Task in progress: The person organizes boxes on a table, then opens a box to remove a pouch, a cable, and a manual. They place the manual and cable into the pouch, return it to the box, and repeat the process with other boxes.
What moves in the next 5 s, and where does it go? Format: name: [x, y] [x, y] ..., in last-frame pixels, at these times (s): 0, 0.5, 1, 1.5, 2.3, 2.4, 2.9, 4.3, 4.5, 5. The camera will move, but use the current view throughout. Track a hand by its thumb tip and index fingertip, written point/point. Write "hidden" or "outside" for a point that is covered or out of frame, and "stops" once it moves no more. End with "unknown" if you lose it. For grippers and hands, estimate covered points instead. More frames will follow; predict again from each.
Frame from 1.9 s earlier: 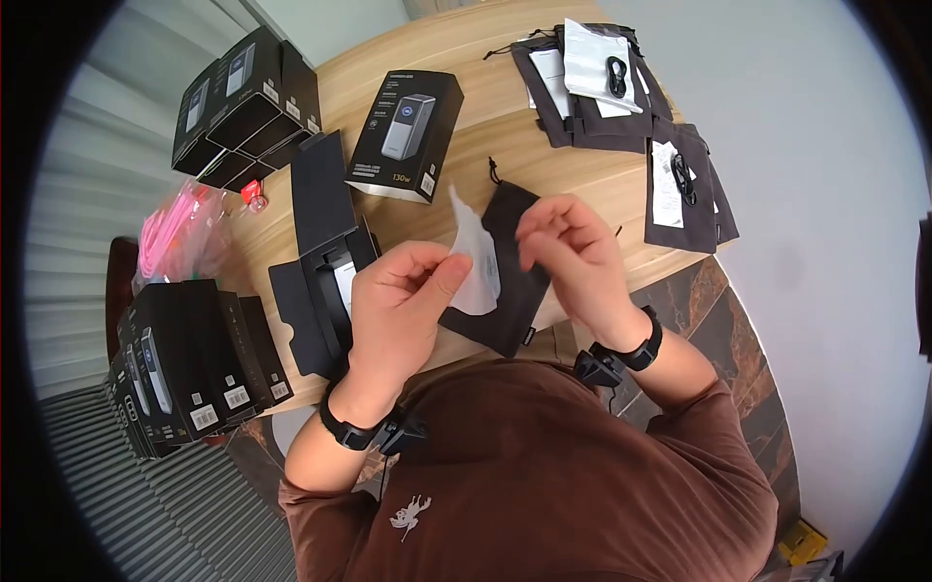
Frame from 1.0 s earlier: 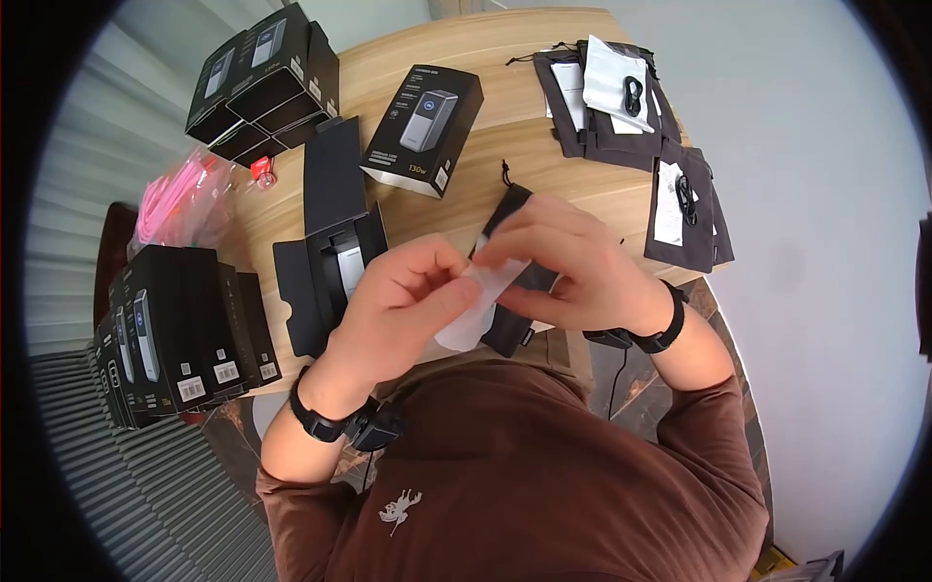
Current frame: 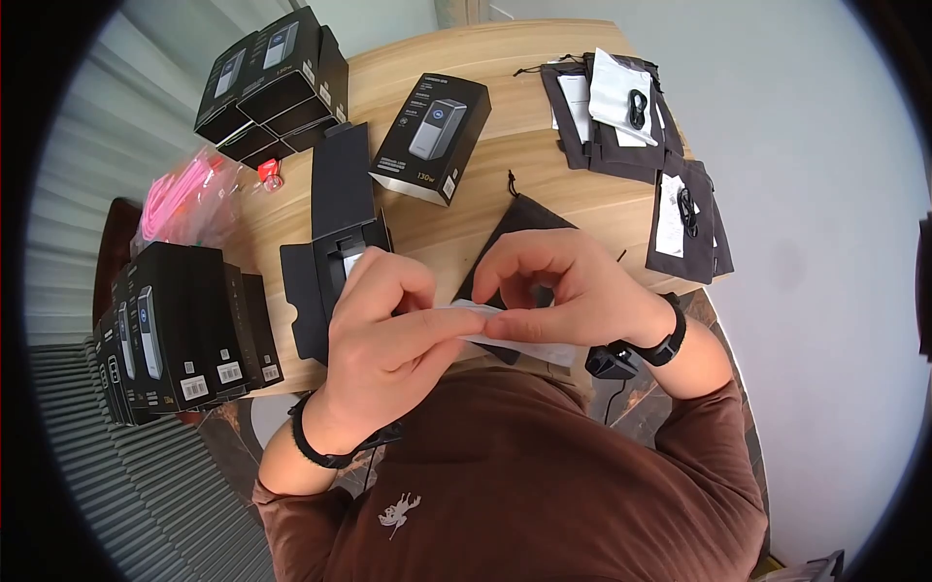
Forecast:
frosted white plastic bag: [502, 332] [499, 311] [518, 322] [586, 280] [547, 280] [539, 274] [519, 298] [560, 301] [558, 308] [558, 326]
left hand: [450, 331]/[475, 321] [441, 326]/[459, 325] [486, 296]/[507, 296] [457, 263]/[472, 239] [442, 245]/[466, 225] [439, 243]/[450, 219] [438, 242]/[449, 235] [484, 295]/[504, 271] [486, 308]/[491, 294] [477, 337]/[509, 312]
right hand: [497, 328]/[495, 314] [517, 282]/[516, 277] [536, 330]/[537, 316] [573, 331]/[551, 224] [579, 350]/[555, 263] [565, 342]/[538, 265] [530, 354]/[502, 299] [544, 313]/[529, 279] [554, 314]/[541, 290] [528, 350]/[525, 334]

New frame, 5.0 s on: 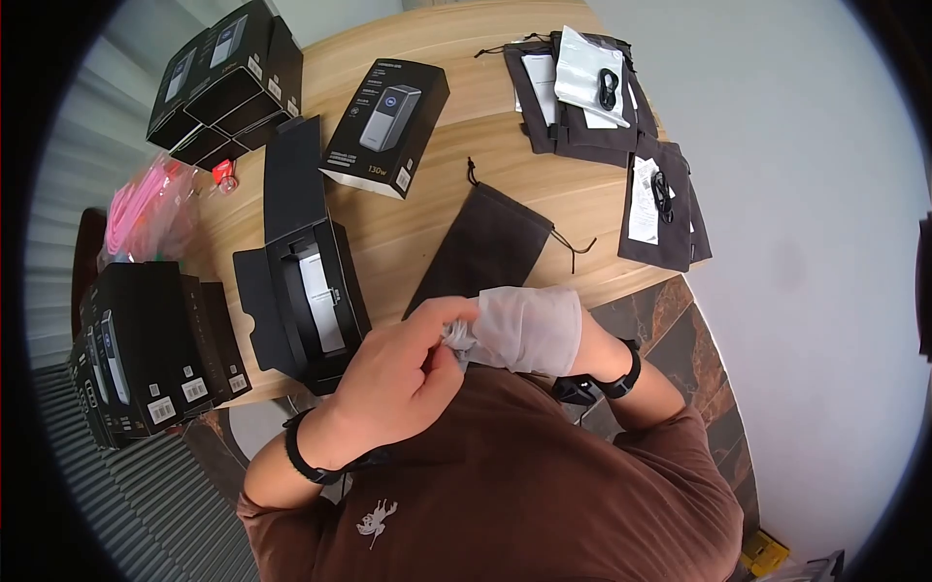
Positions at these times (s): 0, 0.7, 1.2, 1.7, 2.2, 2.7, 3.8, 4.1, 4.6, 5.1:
frosted white plastic bag: [520, 330] [530, 329] [536, 335] [543, 308] [506, 291] [487, 284] [465, 286] [468, 287] [472, 292] [461, 339]
coiled black cable: hidden hidden hidden hidden [620, 243] [563, 239] [475, 299] [466, 285] [456, 281] [453, 291]
left hand: [432, 346]/[463, 319] [462, 353]/[459, 339] [474, 351]/[467, 350] [431, 336]/[430, 343] [378, 308]/[380, 319] [385, 318]/[385, 330] [453, 329]/[461, 307] [454, 326]/[456, 308] [452, 317]/[457, 310] [450, 320]/[449, 300]
right hand: [490, 355]/[485, 338] [480, 353]/[479, 324] [500, 356]/[493, 320] [511, 324]/[509, 299] [629, 236]/[619, 227] [587, 237]/[576, 216] [487, 283]/[480, 271] [473, 271]/[466, 256] [428, 240]/[419, 216] [324, 297]/[308, 272]

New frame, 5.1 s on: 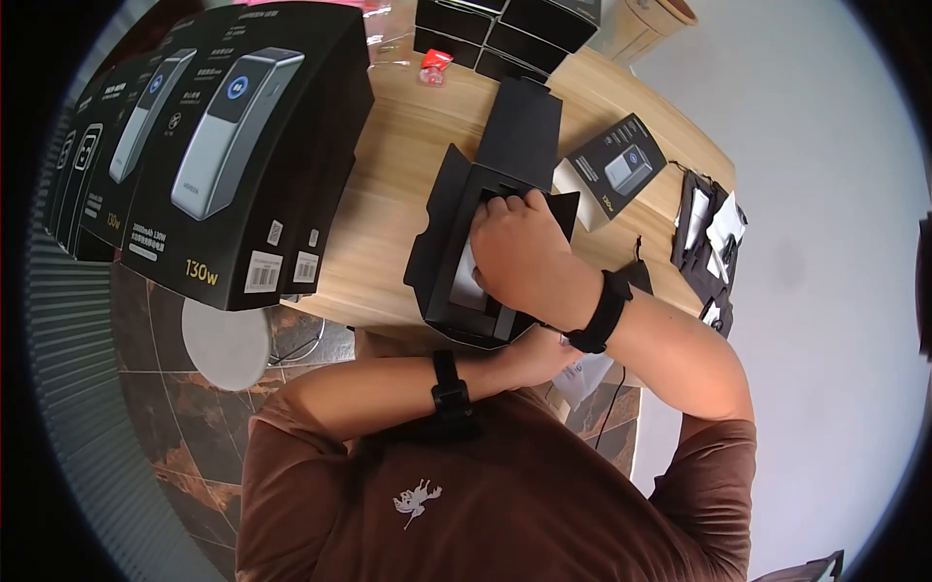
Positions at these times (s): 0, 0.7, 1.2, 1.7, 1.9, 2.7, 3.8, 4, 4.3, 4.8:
frosted white plastic bag: [585, 368] [591, 362] [590, 364] [597, 335] [601, 333] [615, 326] [627, 320] [629, 319] [638, 330] [715, 347]
coiled black cable: [590, 327] [586, 336] [587, 335] [585, 321] [589, 321] [592, 311] [595, 309] [593, 310] [601, 319] [718, 344]
dark drawstring pouch: [617, 303] [617, 303] [617, 303] [617, 303] [617, 303] [611, 313] [615, 302] [616, 298] [625, 307] [699, 334]
folded white paper manual: [470, 269] [477, 271] [480, 270] [683, 250] [712, 312] hidden hidden hidden hidden hidden
left hand: [589, 349]/[589, 333] [581, 353]/[583, 332] [584, 348]/[583, 331] [574, 346]/[577, 338] [585, 349]/[590, 339] [601, 342]/[606, 325] [601, 365]/[620, 325] [603, 374]/[625, 324] [611, 384]/[640, 333] [601, 382]/[628, 362]
right hand: [497, 265]/[495, 232] [500, 293]/[488, 254] [496, 269]/[479, 255] [699, 252]/[693, 232] [725, 312]/[724, 294] [652, 311]/[658, 284] [630, 332]/[661, 302] [628, 326]/[637, 297] [635, 327]/[644, 300] [726, 347]/[732, 331]

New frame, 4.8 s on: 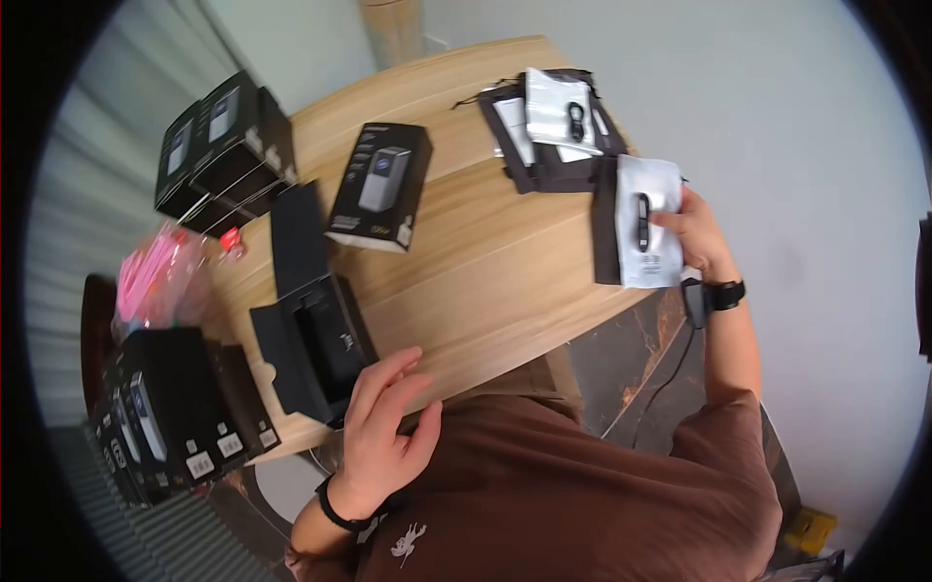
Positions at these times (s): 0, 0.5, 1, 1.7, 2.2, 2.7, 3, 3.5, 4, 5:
coiled black cable: [642, 221] [628, 227] [614, 231] stops
black inner box with robot face: [320, 348] [320, 348] [320, 348] [320, 348] [320, 348] [320, 348] [322, 354] [333, 353] [333, 355] [331, 363]
left hand: [429, 407]/[424, 382] [377, 413]/[369, 404] [376, 419]/[372, 409] [401, 425]/[403, 420] [312, 435]/[298, 430] [351, 427]/[251, 387] [362, 433]/[258, 380] [363, 421]/[318, 375] [341, 414]/[339, 397] [350, 416]/[327, 383]
right hand: [650, 219]/[646, 195] [653, 213]/[652, 185] [663, 186]/[666, 148] [609, 241]/[619, 213] [583, 257]/[583, 233] [368, 352]/[355, 303] [342, 372]/[322, 345] [357, 374]/[342, 363] [354, 341]/[341, 318] [345, 439]/[307, 407]

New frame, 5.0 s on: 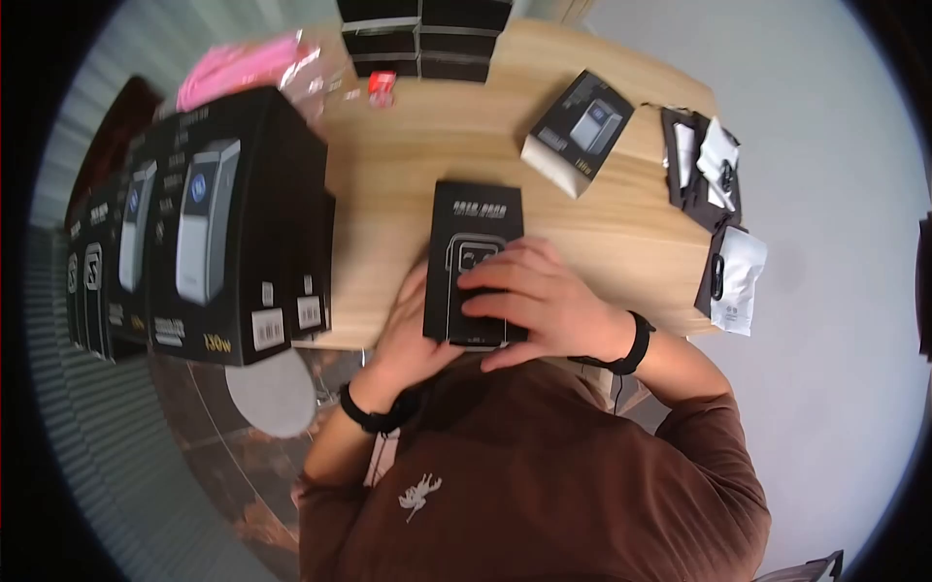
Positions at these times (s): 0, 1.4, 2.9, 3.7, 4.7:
black inner box with robot face: [475, 265] [475, 261] [88, 274] [69, 256] [58, 276]
black printed 130W box sleeve: [580, 129] [580, 129] [560, 181] [370, 255] [367, 256]
left hand: [465, 330]/[473, 284] [463, 342]/[461, 331] unknown
right hand: [490, 354]/[475, 301] [502, 343]/[485, 327] [612, 243]/[614, 237] [387, 349]/[378, 338] [405, 250]/[434, 251]

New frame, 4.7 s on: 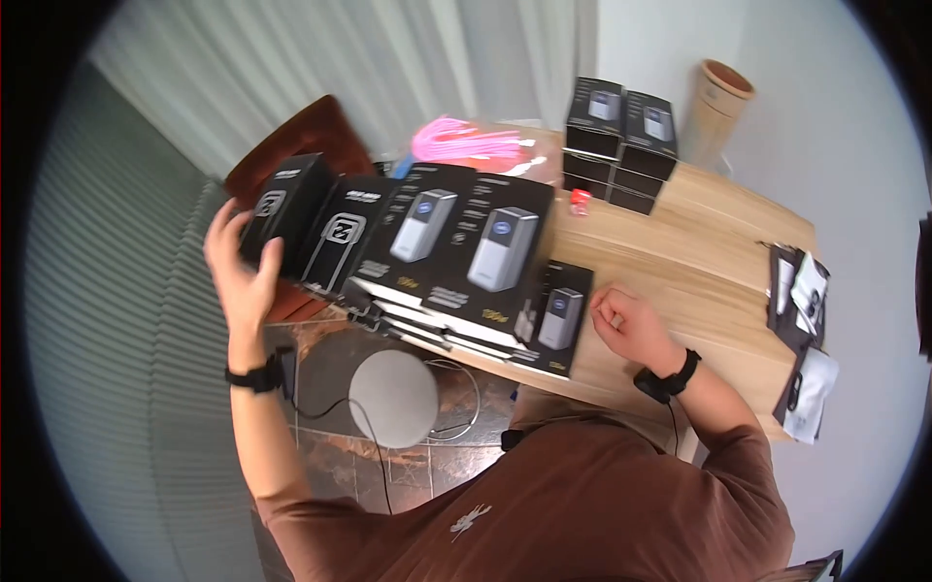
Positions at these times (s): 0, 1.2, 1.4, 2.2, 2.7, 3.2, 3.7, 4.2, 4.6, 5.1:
black printed 130W box sleeve: [650, 131] [665, 135] [689, 174] [697, 340] [690, 342] [691, 336] [684, 340] [685, 346] [687, 348] [736, 282]
black inner box with robot face: hidden hidden hidden hidden hidden hidden [635, 363] [637, 367] [639, 366] [663, 356]
left hand: [271, 241]/[249, 217] [595, 413]/[607, 418] [597, 417]/[610, 423] [671, 399]/[670, 332] [655, 395]/[655, 335] [650, 385]/[646, 326] [655, 385]/[641, 318] [651, 395]/[637, 322] [648, 392]/[643, 328] [623, 412]/[619, 346]
right hand: [596, 313]/[615, 317] [677, 153]/[672, 159] [711, 198]/[702, 200] [691, 407]/[697, 378] [713, 308]/[708, 302] [722, 314]/[719, 312] [722, 329]/[717, 325] [726, 334]/[723, 327] [729, 330]/[729, 330] [772, 265]/[769, 266]

